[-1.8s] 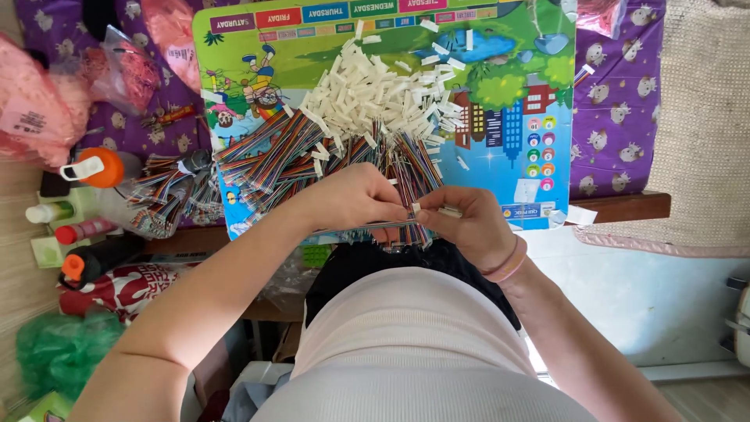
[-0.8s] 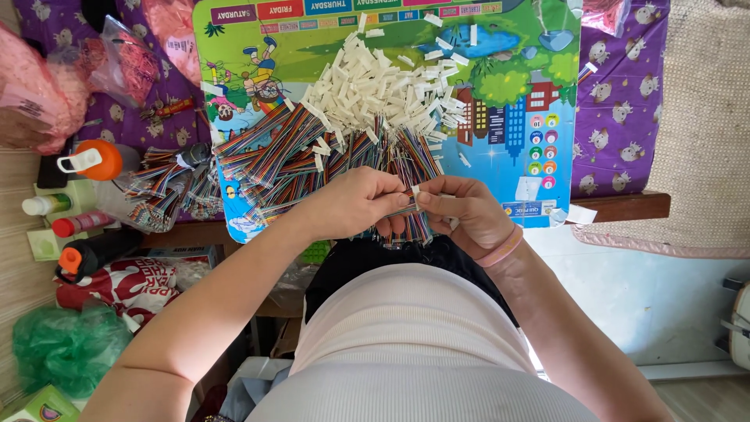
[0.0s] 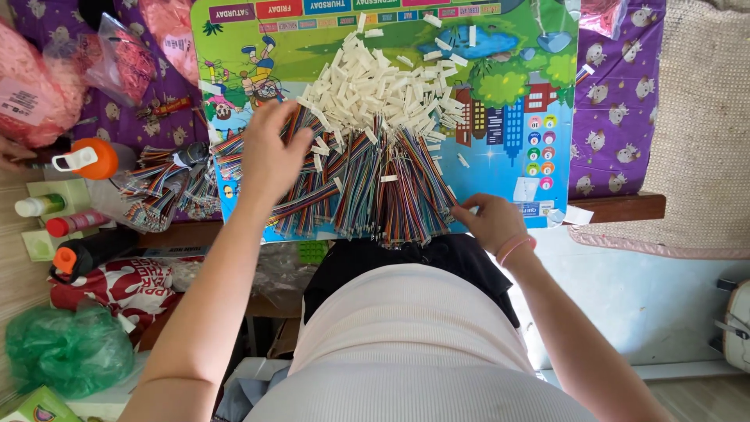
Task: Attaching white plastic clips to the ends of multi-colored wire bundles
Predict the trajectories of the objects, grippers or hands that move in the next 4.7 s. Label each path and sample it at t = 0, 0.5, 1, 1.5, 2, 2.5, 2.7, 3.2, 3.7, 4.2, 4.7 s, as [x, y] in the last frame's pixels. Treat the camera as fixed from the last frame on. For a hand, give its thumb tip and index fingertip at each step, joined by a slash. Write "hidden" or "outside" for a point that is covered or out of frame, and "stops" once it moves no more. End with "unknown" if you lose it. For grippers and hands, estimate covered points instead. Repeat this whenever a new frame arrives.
multi-colored wire bundle: [289, 129] [284, 146] stops
multi-colored wire bundle: [431, 176] [454, 175] [450, 130] [428, 139] [412, 162] [406, 215] [405, 213] [402, 217] [393, 207] stops
white plastic clip: hidden hidden hidden hidden hidden hidden hidden hidden [448, 165] [451, 178] [452, 186]
handful of white plastic clips: hidden hidden hidden hidden hidden hidden hidden hidden [468, 188] [475, 198] [472, 206]
left hand: [309, 130]/[299, 105] [415, 178]/[412, 154] [443, 185]/[457, 179] [443, 188]/[454, 190] [415, 119]/[425, 124] [448, 175]/[447, 180] [445, 181]/[448, 182] [450, 177]/[447, 179] [436, 168]/[442, 170] [443, 191]/[449, 192] [446, 194]/[452, 195]
right hand: [447, 206]/[461, 212] [484, 194]/[487, 204] [441, 199]/[437, 204] [435, 205]/[435, 217] [432, 219]/[441, 231] [445, 151]/[441, 158] [453, 152]/[448, 166] [451, 151]/[446, 158] [480, 159]/[451, 145] [460, 178]/[450, 164] [458, 188]/[451, 173]

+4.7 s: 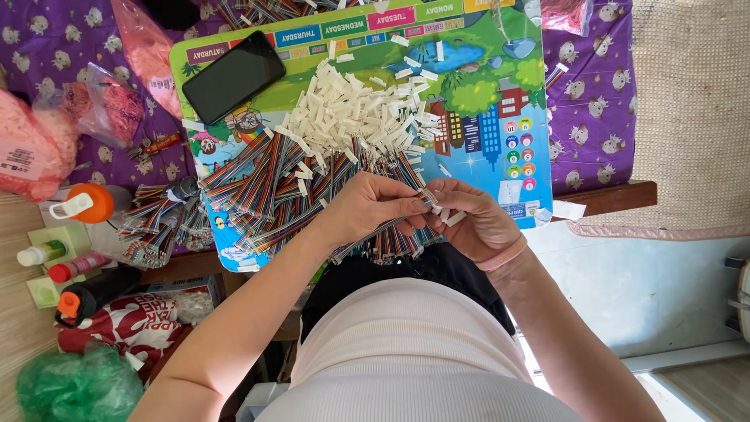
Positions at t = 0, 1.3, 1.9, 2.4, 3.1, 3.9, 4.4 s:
multi-colored wire bundle: [373, 229] [371, 225] [370, 222] [370, 220] [366, 215] stops
handful of white plastic clips: [451, 216] [471, 224] [470, 224] [467, 224] [467, 207] [465, 221] [465, 221]
right hand: [436, 199]/[428, 186] [442, 210]/[436, 199] [446, 212]/[436, 199] [442, 209]/[432, 195] stops

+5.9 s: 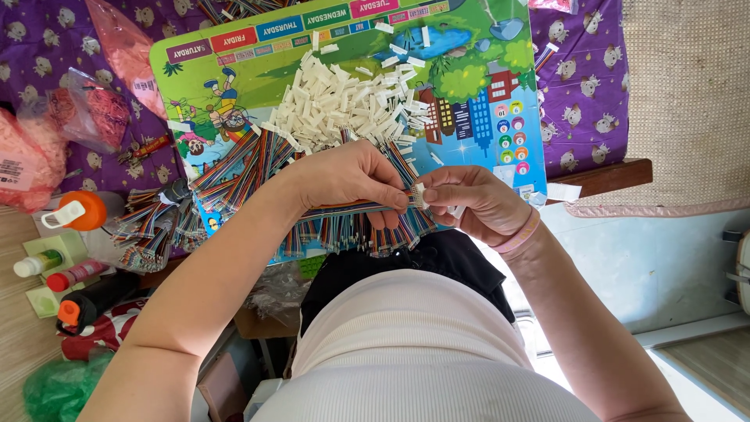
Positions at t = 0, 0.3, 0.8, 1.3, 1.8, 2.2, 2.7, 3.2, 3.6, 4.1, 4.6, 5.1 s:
multi-colored wire bundle: [354, 210] [355, 209] [359, 210] [375, 211] [391, 186] [393, 195] [262, 157] [249, 168] stops
multi-colored wire bundle: hidden hidden hidden hidden hidden hidden [418, 182] [413, 163] [417, 142] [423, 151] [419, 144] [409, 162]
white plastic clip: [420, 195] [421, 193] [423, 189] [421, 191] [424, 178] [415, 186] [238, 125] stops
handful of white plastic clips: [455, 211] [455, 212] [459, 199] [455, 190] [452, 185] hidden hidden hidden hidden hidden hidden hidden
left hand: [409, 207]/[412, 208] [408, 205]/[412, 208] [411, 205]/[410, 210] [407, 205]/[407, 218] [406, 189]/[408, 207] [407, 199]/[400, 217] [282, 153]/[269, 131] [409, 190]/[422, 184] [424, 174]/[422, 183] [429, 186]/[435, 184] [435, 188]/[438, 187] [429, 167]/[434, 166]
right hand: [429, 198]/[419, 187] [427, 197]/[417, 188] [424, 193]/[422, 191] [420, 199]/[419, 192] [422, 187]/[420, 183] [412, 192]/[412, 190] [428, 213]/[448, 209] [442, 194]/[449, 201] [430, 204]/[421, 207] [425, 206]/[432, 213] [432, 208]/[434, 213] [430, 218]/[436, 220]

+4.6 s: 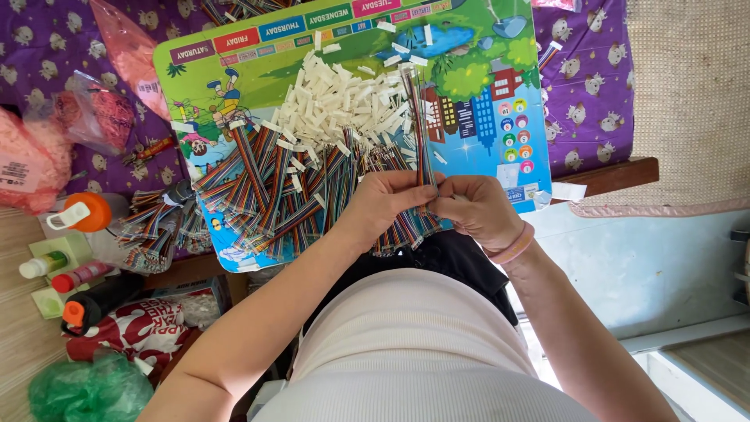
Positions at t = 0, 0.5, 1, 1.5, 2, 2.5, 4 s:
multi-colored wire bundle: [421, 141] [412, 159] [404, 180] [397, 218] [390, 220] [371, 223] [365, 222]
white plastic clip: hidden hidden hidden hidden hidden [431, 183] [429, 205]
handful of white plastic clips: hidden hidden hidden hidden hidden [456, 196] [467, 222]
left hand: [437, 186]/[440, 185] [431, 163]/[436, 163] [404, 116]/[412, 117] [430, 179]/[434, 177] [428, 182]/[430, 180] [419, 197]/[422, 198] [417, 222]/[417, 223]
right hand: [435, 206]/[437, 210] [432, 215]/[438, 218] [421, 226]/[420, 231] [431, 147]/[428, 165] [432, 157]/[426, 161] [435, 182]/[424, 159] [437, 207]/[429, 198]

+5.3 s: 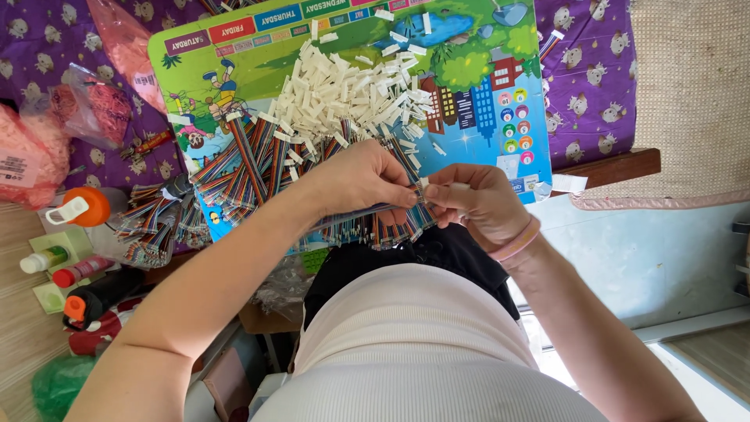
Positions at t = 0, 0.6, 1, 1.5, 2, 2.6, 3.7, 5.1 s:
multi-colored wire bundle: [363, 213] [352, 218] [373, 209] [388, 189] [267, 167] [269, 176] stops
multi-colored wire bundle: hidden hidden hidden hidden hidden [421, 169] [449, 124] [416, 184]
white plastic clip: [424, 189] [417, 198] [414, 187] [410, 180] [277, 135] [286, 141] hidden hidden
handful of white plastic clips: [462, 218] [452, 198] [447, 188] [442, 198] hidden hidden hidden hidden
left hand: [415, 202]/[413, 210] [407, 207]/[411, 218] [406, 197]/[409, 214] [400, 189]/[400, 211] [285, 157]/[284, 152] [408, 187]/[414, 194] [468, 174]/[475, 169] [456, 151]/[450, 156]
right hand: [427, 194]/[426, 190] [421, 204]/[418, 195] [415, 196]/[413, 190] [413, 188]/[411, 185] [443, 171]/[453, 179] [441, 185]/[442, 192] [451, 193]/[459, 209] [440, 119]/[437, 120]

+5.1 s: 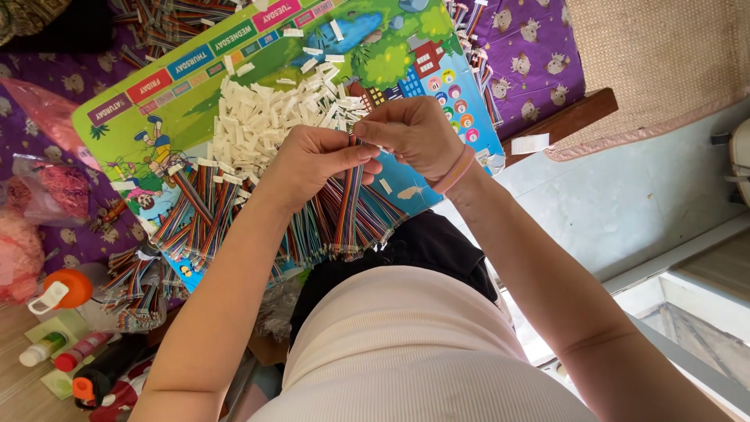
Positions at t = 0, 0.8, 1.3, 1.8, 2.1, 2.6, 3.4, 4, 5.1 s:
multi-colored wire bundle: [350, 193] [331, 226] [336, 229] [335, 237] [336, 219] [338, 215] [338, 222] [334, 224] [318, 224]
white plastic clip: hidden hidden hidden hidden hidden [385, 157] [379, 178] [377, 178] [376, 189]
handful of white plastic clips: hidden hidden hidden hidden hidden [403, 187] [412, 197] stops
left hand: [378, 153]/[374, 159] [361, 192]/[366, 188] [365, 196]/[368, 192] [371, 200]/[375, 195] [376, 169]/[378, 174] [373, 179]/[374, 180] [376, 191]/[381, 190] [372, 190]/[378, 190] [366, 209]/[369, 212]
right hand: [356, 124]/[357, 125] [362, 155]/[366, 173] [373, 158]/[367, 175] [355, 165]/[359, 170] [375, 146]/[375, 153] [387, 172]/[375, 153] [384, 184]/[374, 172] [378, 193]/[374, 180] [379, 191]/[369, 182]

